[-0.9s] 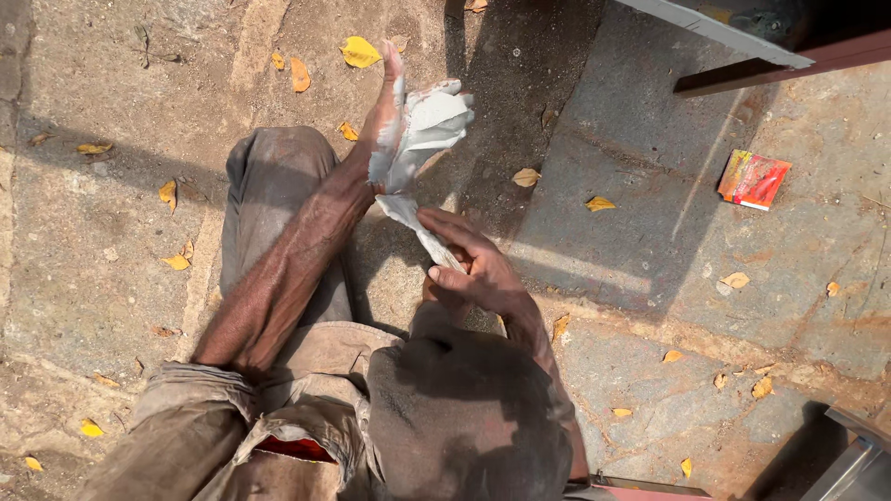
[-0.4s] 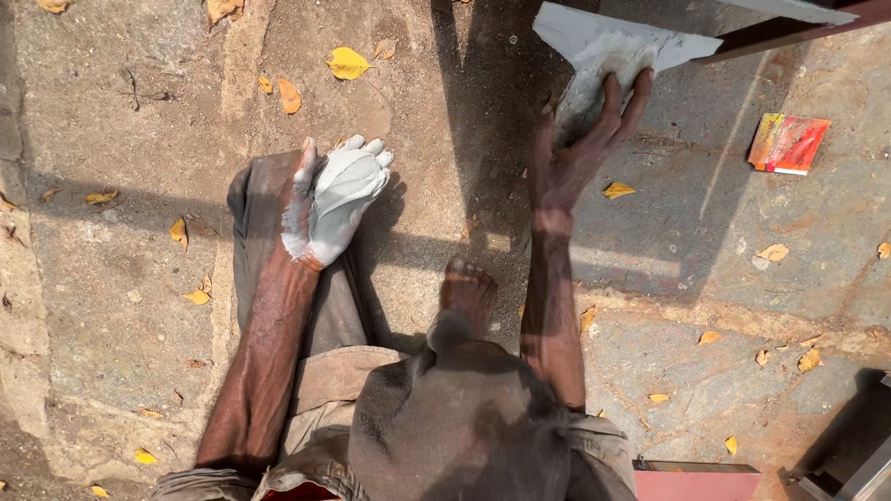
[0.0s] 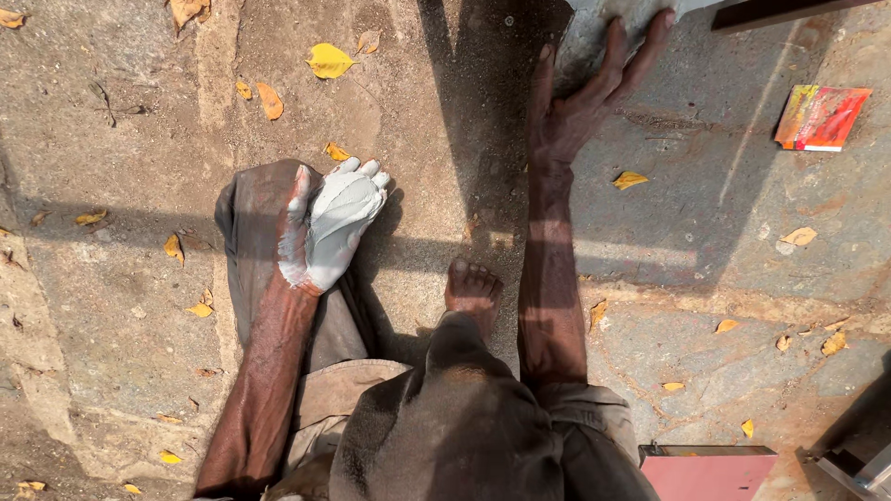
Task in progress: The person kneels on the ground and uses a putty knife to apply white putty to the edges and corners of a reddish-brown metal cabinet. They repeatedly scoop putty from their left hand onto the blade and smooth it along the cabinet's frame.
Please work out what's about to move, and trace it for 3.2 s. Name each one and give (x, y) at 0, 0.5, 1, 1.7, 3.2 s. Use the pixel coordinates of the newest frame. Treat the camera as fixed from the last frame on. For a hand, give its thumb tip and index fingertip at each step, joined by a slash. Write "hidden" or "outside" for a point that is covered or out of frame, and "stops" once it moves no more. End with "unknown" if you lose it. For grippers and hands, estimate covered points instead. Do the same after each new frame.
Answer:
wide putty-coated putty knife: (610, 19) (596, 17) (577, 11) outside (476, 37)
left hand: (292, 176)/(351, 164) (309, 178)/(364, 170) (312, 177)/(368, 166) (304, 179)/(361, 166) (286, 178)/(350, 144)
right hand: (551, 46)/(623, 27) (551, 28)/(617, 16) (510, 58)/(574, 37) (516, 32)/(582, 7) (513, 92)/(512, 35)

